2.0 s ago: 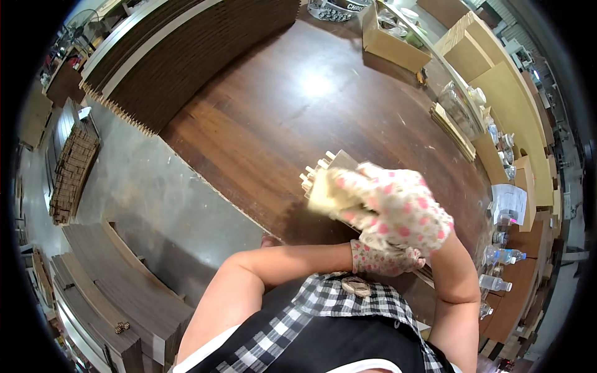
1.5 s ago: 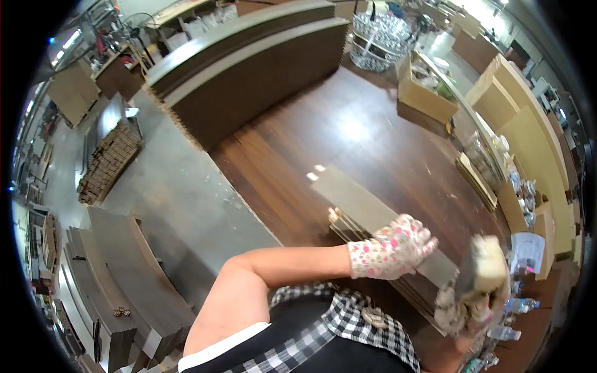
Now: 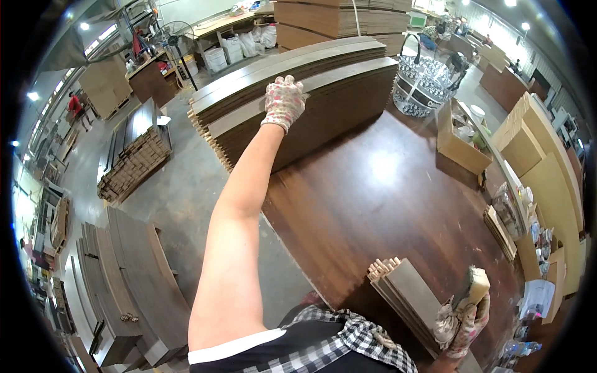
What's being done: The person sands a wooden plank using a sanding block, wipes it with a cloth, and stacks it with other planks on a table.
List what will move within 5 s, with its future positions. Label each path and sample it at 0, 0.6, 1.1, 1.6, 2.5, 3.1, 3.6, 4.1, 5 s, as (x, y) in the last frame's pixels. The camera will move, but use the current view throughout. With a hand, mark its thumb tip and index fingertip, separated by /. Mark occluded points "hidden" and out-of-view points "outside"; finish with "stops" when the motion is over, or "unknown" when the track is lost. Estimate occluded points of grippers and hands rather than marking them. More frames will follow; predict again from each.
yellow sanding block: (476, 285) (397, 280) (391, 278) (398, 289) (389, 284) (456, 364) outside (499, 365) (473, 346)
crumpled white cloth: (448, 323) (391, 314) (387, 320) (383, 327) (415, 366) outside outside outside outside
grey wooden plank with dowels: (300, 87) (350, 98) stops
grey wooden plank with dowels: (429, 322) (429, 322) (429, 322) (443, 329) (439, 327) (443, 334) (451, 351) (445, 337) (435, 339)
left hand: (304, 97)/(295, 88) (388, 234)/(394, 233) (389, 247)/(396, 244) (396, 258)/(406, 257) (393, 255)/(403, 253) (446, 315)/(459, 302) (430, 314)/(442, 303) (433, 333)/(466, 322) (430, 347)/(442, 349)
right hand: (475, 307)/(477, 282) (393, 299)/(408, 279) (388, 295)/(398, 284) (394, 307)/(407, 290) (386, 303)/(401, 293) (443, 372)/(461, 369) outside outside/(504, 371) (470, 357)/(471, 351)

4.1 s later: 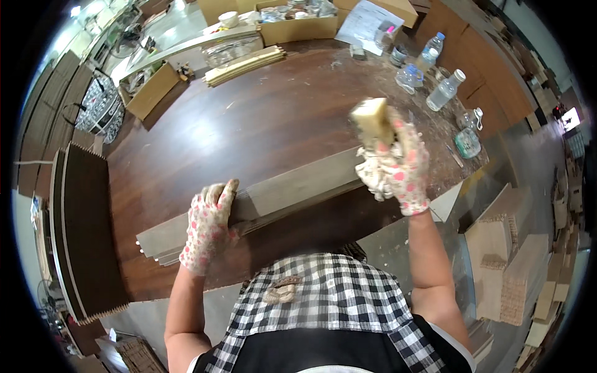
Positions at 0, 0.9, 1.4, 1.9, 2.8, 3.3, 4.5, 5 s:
yellow sanding block: (372, 121) (295, 166) (279, 152) (139, 232) (431, 165) (400, 183) (146, 278) (183, 172)
crumpled white cloth: (375, 173) (337, 195) (324, 184) (166, 232) (424, 203) (389, 222) hidden (220, 229)
grey wooden plank with dowels: (275, 193) (271, 201) (232, 217) (223, 214) (289, 201) (269, 206) (240, 200) (215, 215)
left hand: (237, 222)/(235, 181) (252, 230)/(259, 220) (258, 240)/(262, 225) (265, 238)/(265, 223) (243, 237)/(250, 229) (250, 237)/(257, 228) (289, 245)/(298, 233) (252, 217)/(248, 196)
right hand: (378, 142)/(394, 112) (309, 175)/(307, 168) (291, 163)/(289, 137) (141, 237)/(141, 222) (431, 178)/(442, 164) (397, 202)/(412, 186) (152, 276)/(147, 271) (188, 195)/(195, 155)

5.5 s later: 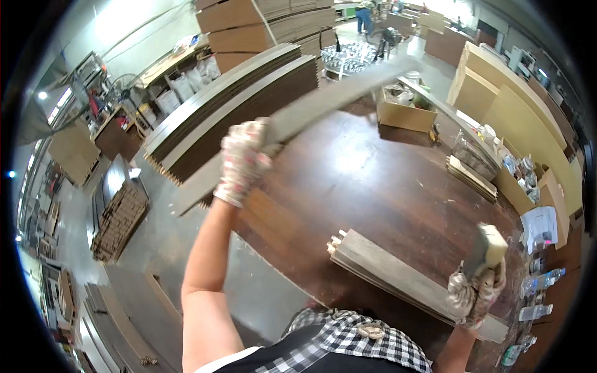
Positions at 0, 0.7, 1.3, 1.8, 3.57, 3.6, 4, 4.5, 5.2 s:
yellow sanding block: (489, 246) (448, 215) (449, 225) (401, 257) (358, 269) (351, 263) (453, 322) (496, 341) (495, 290)
crumpled white cloth: (460, 293) (430, 259) (433, 271) (395, 300) (352, 308) (359, 312) (429, 346) (473, 360) (477, 315)
grey wooden plank with dowels: (289, 121) (238, 98) (226, 105) (240, 97) stops
grey wooden plank with dowels: (424, 287) (424, 287) (424, 287) (424, 287) (424, 290) (422, 290) (430, 295) (457, 310) (454, 310)
left hand: (273, 147)/(265, 122) (234, 111)/(222, 105) (237, 108)/(234, 103) (309, 196)/(313, 186) (343, 232)/(353, 232) (343, 231)/(352, 231) (351, 224)/(361, 215) (418, 279)/(425, 273) (416, 306)/(437, 286)
right hand: (487, 277)/(488, 251) (450, 233)/(454, 214) (452, 242)/(451, 224) (398, 275)/(415, 248) (356, 289)/(371, 274) (347, 284)/(361, 270) (437, 332)/(455, 325) (487, 349)/(502, 344) (481, 306)/(502, 295)

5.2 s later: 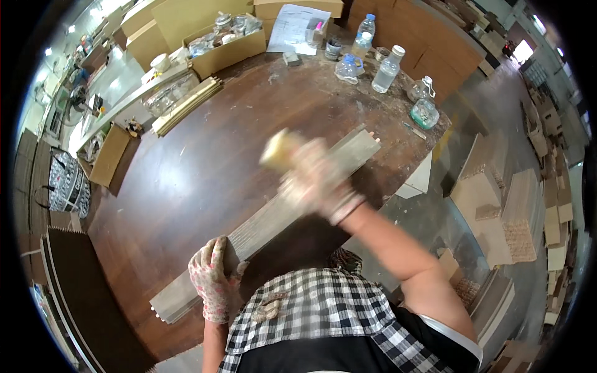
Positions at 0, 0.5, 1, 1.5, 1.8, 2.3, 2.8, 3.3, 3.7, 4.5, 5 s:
yellow sanding block: (278, 151) (260, 167) (170, 243) (148, 357) (137, 267) (248, 177) (290, 137) (183, 246) (162, 265) (146, 330) (159, 272)
crumpled white cloth: (296, 189) (274, 207) (200, 267) (173, 355) (178, 307) (267, 228) (303, 177) (214, 272) (191, 290) (177, 348) (194, 310)
grey wooden plank with dowels: (271, 219) (242, 240) (216, 261) (213, 259) (210, 267) (217, 266) (238, 241) (217, 262) (199, 279) (212, 268) (106, 304)
left hand: (241, 264)/(223, 238) (249, 261)/(228, 236) (244, 289)/(242, 279) (251, 288)/(236, 262) (230, 261)/(215, 242) (237, 275)/(211, 247) (230, 275)/(204, 250) (229, 277)/(197, 256) (203, 314)/(196, 309) (208, 267)/(197, 240) (138, 312)/(117, 309)
right hand: (293, 175)/(289, 144) (267, 195)/(270, 160) (194, 255)/(165, 233) (167, 355)/(136, 348) (153, 295)/(135, 241) (255, 204)/(259, 159) (311, 138)/(304, 127) (210, 249)/(192, 226) (182, 279)/(159, 255) (169, 337)/(131, 316) (176, 304)/(161, 244)

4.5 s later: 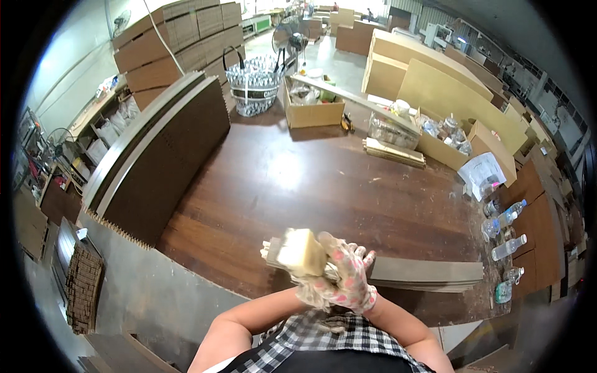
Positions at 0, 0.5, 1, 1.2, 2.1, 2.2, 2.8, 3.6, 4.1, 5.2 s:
yellow sanding block: (300, 253) (371, 235) (328, 223) (320, 221) (318, 226) (319, 227) (376, 229) (303, 245) (303, 268) (473, 287)
crumpled white cloth: (315, 291) (358, 280) (325, 261) (319, 259) (317, 265) (318, 266) (346, 262) (321, 279) (315, 298) (455, 308)
grey wooden plank with dowels: (378, 268) (264, 192) (150, 142) (148, 141) (145, 142) stops
left hand: (353, 263)/(357, 241) (244, 224)/(231, 200) (146, 159)/(133, 154) (144, 157)/(133, 155) (148, 153)/(141, 146) (146, 150)/(140, 144) (349, 282)/(344, 251) (261, 262)/(260, 259) (256, 241)/(260, 235) (273, 227)/(276, 212)
right hand: (305, 276)/(320, 234) (374, 264)/(383, 224) (330, 242)/(341, 215) (322, 239)/(333, 214) (316, 246)/(330, 217) (317, 247)/(333, 217) (364, 248)/(375, 229) (311, 262)/(314, 237) (305, 287)/(304, 272) (466, 296)/(474, 288)

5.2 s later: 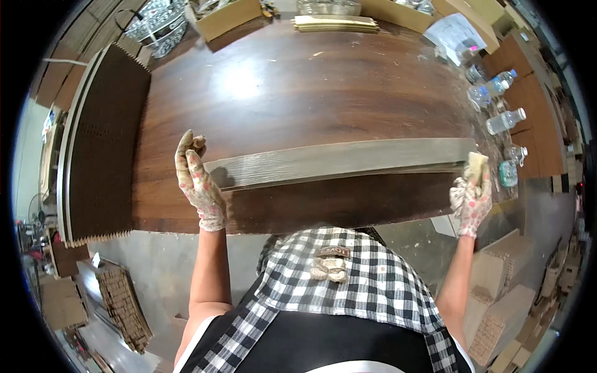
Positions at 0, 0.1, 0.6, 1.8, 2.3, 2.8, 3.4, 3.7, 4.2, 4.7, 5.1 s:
yellow sanding block: (477, 168) (412, 168) (305, 179) (466, 150) (479, 136) (482, 137) (474, 169) (487, 164) (475, 114) (328, 116) (200, 163)
crumpled white cloth: (459, 195) (404, 205) hidden (463, 188) (485, 171) (490, 167) (465, 198) (468, 190) (468, 141) (348, 156) (239, 183)
grey wooden plank with dowels: (345, 158) (340, 160) (356, 154) (362, 160) (365, 162) (364, 164) (359, 163) (354, 166) (344, 169) (342, 170) (352, 166)
left hand: (189, 153)/(190, 134) (177, 163)/(177, 145) (233, 162)/(236, 144) (332, 184)/(344, 144) (329, 186)/(340, 145) (329, 186)/(340, 146) (328, 183)/(339, 144) (344, 185)/(352, 158) (332, 190)/(340, 180) (341, 200)/(349, 189) (339, 207)/(352, 194)
right hand: (470, 180)/(479, 169) (408, 185)/(418, 172) (319, 203)/(327, 184) (465, 170)/(473, 156) (479, 141)/(480, 134) (483, 143)/(484, 139) (472, 183)/(480, 176) (480, 173)/(486, 164) (479, 118)/(473, 117) (346, 128)/(346, 107) (213, 167)/(210, 152)

